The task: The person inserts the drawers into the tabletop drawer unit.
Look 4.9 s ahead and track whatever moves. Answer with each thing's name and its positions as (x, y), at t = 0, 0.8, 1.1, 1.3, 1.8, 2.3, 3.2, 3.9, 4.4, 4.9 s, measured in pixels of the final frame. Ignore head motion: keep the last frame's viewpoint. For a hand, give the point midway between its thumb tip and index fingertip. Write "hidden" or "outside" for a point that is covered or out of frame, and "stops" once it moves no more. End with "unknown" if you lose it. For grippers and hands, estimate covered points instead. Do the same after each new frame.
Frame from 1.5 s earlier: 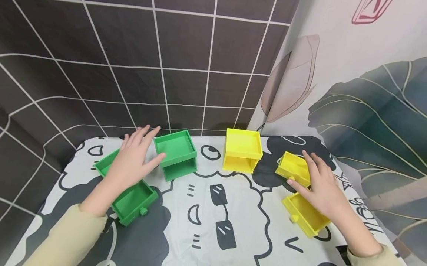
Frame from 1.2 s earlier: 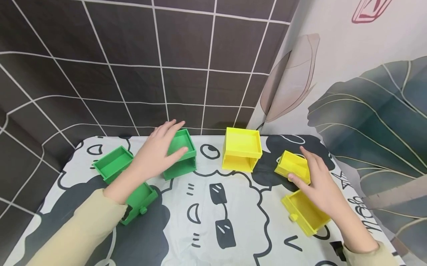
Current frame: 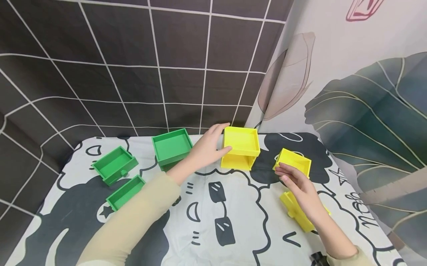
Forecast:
yellow drawer with knob: (299, 211) (299, 211) (299, 211) (299, 211) (299, 211) (299, 211) (301, 201) (282, 188) (269, 180) (257, 174)
right hand: (284, 171) (284, 188) (284, 196) (286, 203) (292, 213) (297, 212) (298, 211) (280, 201) (266, 194) (254, 189)

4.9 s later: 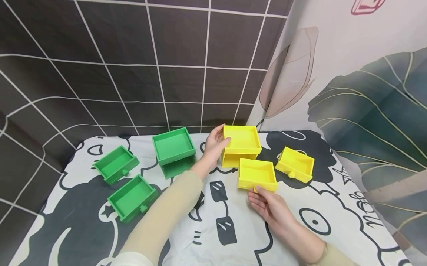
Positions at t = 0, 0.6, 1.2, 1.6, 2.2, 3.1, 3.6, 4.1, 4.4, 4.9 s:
yellow drawer with knob: (257, 175) (245, 169) (243, 167) (243, 165) (241, 158) stops
right hand: (256, 188) (245, 184) (244, 181) (243, 178) (242, 162) (253, 164) (272, 168) (287, 174) (291, 175) (298, 173)

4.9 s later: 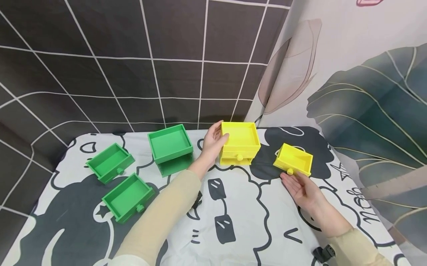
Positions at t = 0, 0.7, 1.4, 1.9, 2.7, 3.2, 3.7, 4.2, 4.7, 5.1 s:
yellow drawer with knob: (294, 160) (292, 161) (280, 169) (270, 176) (245, 176) (240, 171) (240, 170) (241, 167) (239, 160) (238, 160)
right hand: (297, 171) (297, 171) (284, 182) (274, 189) (249, 190) (243, 184) (243, 180) (243, 174) (241, 164) (243, 165)

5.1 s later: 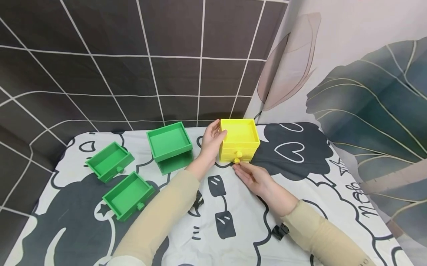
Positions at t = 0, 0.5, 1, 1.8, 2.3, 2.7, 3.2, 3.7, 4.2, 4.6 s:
left hand: (225, 125) (224, 135) (213, 148) (189, 174) (179, 194) (167, 202) (148, 209) (142, 203) stops
right hand: (242, 162) (244, 164) (240, 161) (217, 151) (204, 143) (196, 139) (191, 134) (186, 128) stops

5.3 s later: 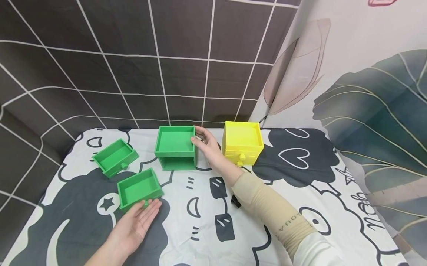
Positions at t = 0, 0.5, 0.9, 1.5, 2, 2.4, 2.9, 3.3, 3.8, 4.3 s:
green drawer with knob: (139, 188) (157, 184) (167, 178) (172, 172) (174, 170) (174, 169) (175, 161) (175, 157) stops
left hand: (148, 202) (163, 200) (173, 194) (177, 187) (179, 185) (179, 182) (181, 166) (182, 161) (179, 163) (165, 168)

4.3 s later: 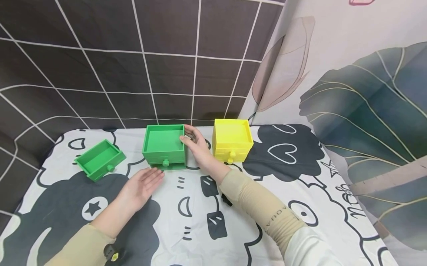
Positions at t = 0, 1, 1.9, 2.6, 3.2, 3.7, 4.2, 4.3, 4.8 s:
green drawer with knob: (101, 160) (101, 160) (100, 158) (101, 166) (113, 177) (126, 183) (133, 184) (135, 186) (148, 186)
left hand: (154, 168) (118, 168) (115, 163) (114, 173) (125, 187) (137, 194) (142, 197) (144, 199) (155, 201)

